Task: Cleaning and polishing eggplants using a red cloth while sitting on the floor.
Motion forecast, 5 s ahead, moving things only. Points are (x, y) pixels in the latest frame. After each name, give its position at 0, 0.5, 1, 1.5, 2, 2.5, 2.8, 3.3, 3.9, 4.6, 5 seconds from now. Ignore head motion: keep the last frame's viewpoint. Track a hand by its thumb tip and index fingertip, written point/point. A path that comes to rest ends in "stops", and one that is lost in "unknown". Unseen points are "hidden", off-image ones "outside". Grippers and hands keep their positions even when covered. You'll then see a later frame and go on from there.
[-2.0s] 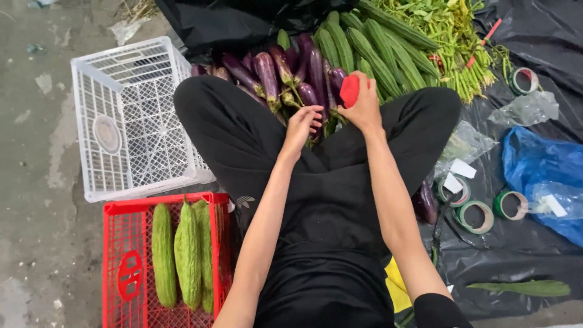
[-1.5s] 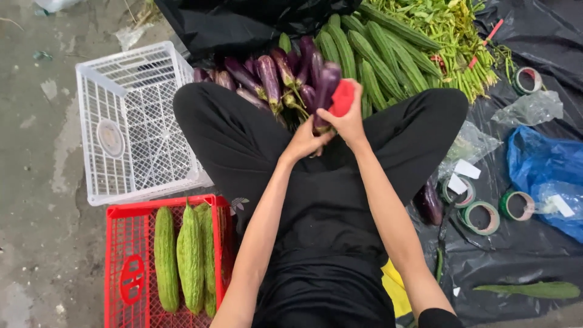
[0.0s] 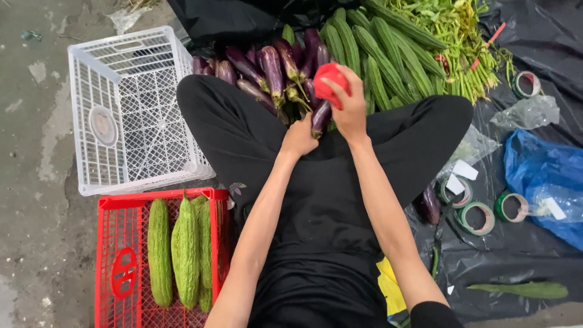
red cloth: (330, 84) (349, 73) (328, 76) (338, 77) (343, 86) (321, 86) (310, 98) (308, 95) (297, 101) (303, 96) (320, 80)
purple eggplant: (323, 109) (324, 97) (317, 99) (322, 103) (325, 103) (313, 100) (321, 98) (318, 88) (317, 83) (319, 88) (310, 99)
left hand: (311, 140)/(312, 118) (312, 130)/(314, 115) (309, 128)/(309, 108) (310, 129)/(310, 108) (303, 123)/(307, 114) (309, 119)/(300, 109) (306, 122)/(304, 118) (299, 116)/(302, 111) (299, 118)/(299, 104) (301, 123)/(299, 116) (299, 122)/(302, 110)
right hand: (329, 99)/(324, 80) (344, 80)/(356, 62) (327, 90)/(325, 77) (330, 87)/(332, 74) (338, 87)/(335, 74) (315, 96)/(312, 81) (315, 103)/(304, 97) (304, 108)/(294, 99) (299, 123)/(285, 112) (294, 110)/(289, 100) (314, 93)/(311, 80)

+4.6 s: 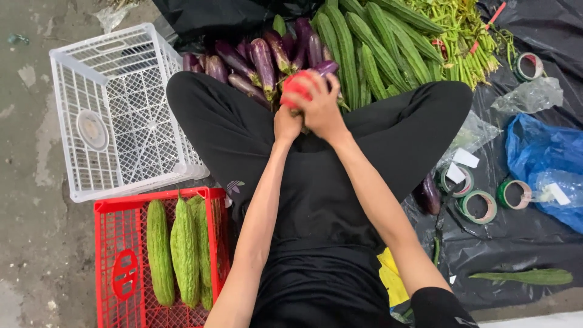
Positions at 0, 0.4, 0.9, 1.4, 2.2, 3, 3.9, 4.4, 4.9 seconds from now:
red cloth: (298, 88) (315, 71) (337, 68) (310, 75) (330, 65) (331, 70) (330, 72) (322, 78) (311, 92)
purple eggplant: (314, 80) (306, 91) (313, 86) (305, 92) (313, 91) (313, 93) (313, 94) (311, 97) (319, 86)
right hand: (290, 103)/(283, 93) (309, 85)/(305, 72) (338, 74)/(339, 56) (305, 90)/(299, 82) (330, 77)/(324, 59) (326, 73)/(331, 60) (327, 73)/(331, 62) (318, 85)/(318, 75) (295, 110)/(296, 99)

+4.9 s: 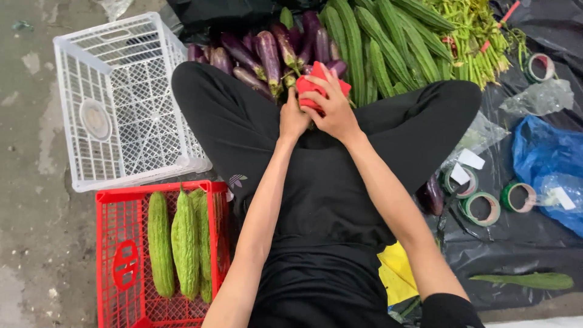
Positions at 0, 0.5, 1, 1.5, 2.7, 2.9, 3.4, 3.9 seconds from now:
red cloth: (316, 88) (336, 70) (344, 77) (359, 86) (380, 102) (378, 104) (373, 97) (367, 92)
purple eggplant: (323, 82) (321, 92) (327, 100) (349, 105) (386, 139) (385, 140) (375, 125) (360, 121)
left hand: (311, 107)/(302, 95) (314, 111)/(309, 95) (327, 119)/(318, 92) (338, 141)/(336, 107) (390, 190)/(369, 143) (391, 187)/(369, 142) (382, 168)/(361, 129) (365, 158)/(342, 120)
right hand: (299, 106)/(301, 96) (336, 75)/(334, 60) (331, 83)/(350, 61) (380, 77)/(348, 79) (413, 103)/(395, 70) (408, 102)/(392, 74) (393, 91)/(381, 68) (378, 89)/(358, 88)

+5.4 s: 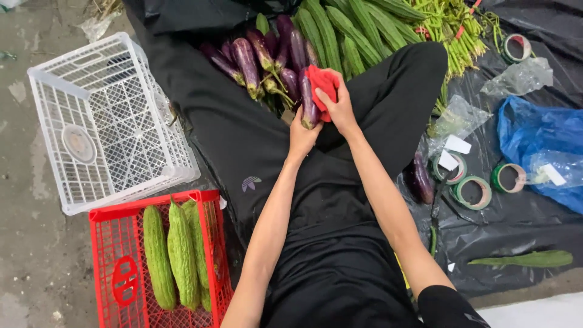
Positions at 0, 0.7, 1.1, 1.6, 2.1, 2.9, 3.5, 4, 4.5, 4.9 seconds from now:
red cloth: (323, 87) (311, 81) (316, 83) (302, 82) (303, 89) (306, 95) (301, 65) (305, 96) (317, 90) (318, 90)
purple eggplant: (310, 97) (310, 99) (307, 98) (303, 100) (302, 94) (300, 84) (299, 92) (305, 91) (307, 88) (309, 87)
left hand: (324, 121)/(312, 104) (300, 95)/(312, 111) (291, 96)/(310, 113) (273, 97)/(309, 107) (274, 96)/(302, 111) (273, 98)/(301, 109) (272, 97)/(302, 104) (276, 95)/(299, 112) (295, 100)/(312, 117) (157, 81)/(140, 77)
right hand: (313, 89)/(321, 69) (312, 83)/(305, 74) (314, 92)/(325, 65) (302, 93)/(296, 83) (292, 104)/(303, 97) (300, 115)/(289, 108) (300, 69)/(305, 53) (299, 99)/(302, 91) (301, 103)/(313, 83) (304, 103)/(315, 83)

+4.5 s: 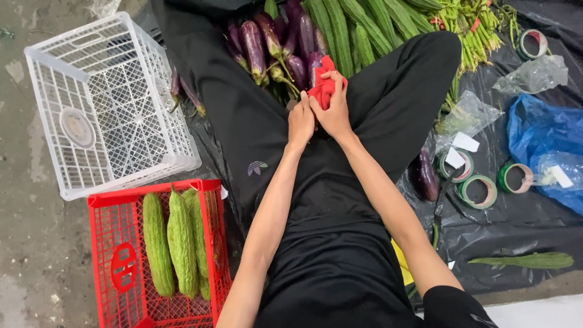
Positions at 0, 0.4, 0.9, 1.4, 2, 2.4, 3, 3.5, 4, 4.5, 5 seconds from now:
red cloth: (326, 84) (327, 84) (327, 79) (341, 80) (334, 81) (336, 86) (331, 83) (339, 71) (313, 81) (311, 73) (314, 75)
purple eggplant: (316, 82) (317, 81) (317, 77) (325, 73) (334, 65) (339, 75) (315, 81) (309, 81) (301, 88) (308, 95) (312, 94)
left hand: (303, 94)/(319, 112) (162, 69)/(143, 64) (176, 107)/(165, 105) (271, 73)/(252, 52) (322, 110)/(323, 114) (305, 102)/(316, 121) (317, 109)/(311, 108) (302, 98)/(321, 116) (287, 94)/(304, 109) (299, 96)/(307, 122) (304, 98)/(319, 111)
right hand: (309, 97)/(322, 77) (312, 97)/(325, 77) (312, 93)/(323, 72) (332, 89)/(347, 67) (330, 80)/(342, 62) (341, 74)/(342, 59) (321, 81)/(331, 52) (338, 66)/(343, 54) (311, 92)/(310, 66) (305, 81)/(302, 73) (318, 84)/(320, 61)

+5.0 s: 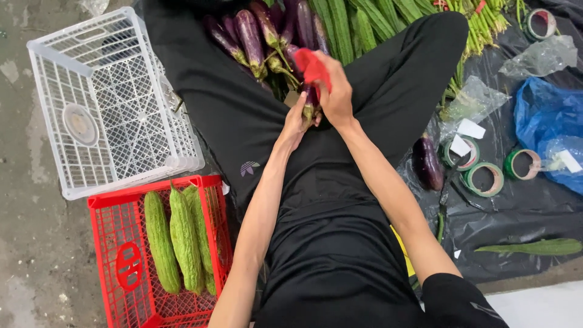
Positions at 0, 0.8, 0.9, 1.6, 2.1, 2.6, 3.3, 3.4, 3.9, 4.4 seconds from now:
red cloth: (312, 69) (305, 88) (310, 79) (304, 68) (325, 48) (301, 75) (299, 95) (299, 89) (304, 81) (300, 59)
purple eggplant: (311, 88) (308, 79) (307, 83) (306, 85) (310, 79) (304, 82) (306, 78) (307, 78) (306, 78) (301, 82)
left hand: (303, 93)/(319, 106) (289, 87)/(306, 105) (288, 87)/(306, 108) (292, 89)/(310, 100) (293, 89)/(309, 102) (289, 91)/(301, 105) (289, 91)/(305, 100) (289, 91)/(305, 102) (289, 93)/(301, 101) (286, 86)/(301, 105)
right hand: (316, 79)/(317, 55) (293, 97)/(302, 74) (304, 81)/(310, 66) (311, 74)/(306, 57) (326, 44)/(324, 31) (297, 83)/(282, 77) (298, 116)/(285, 104) (303, 107)/(289, 93) (298, 95)/(290, 82) (307, 70)/(296, 52)

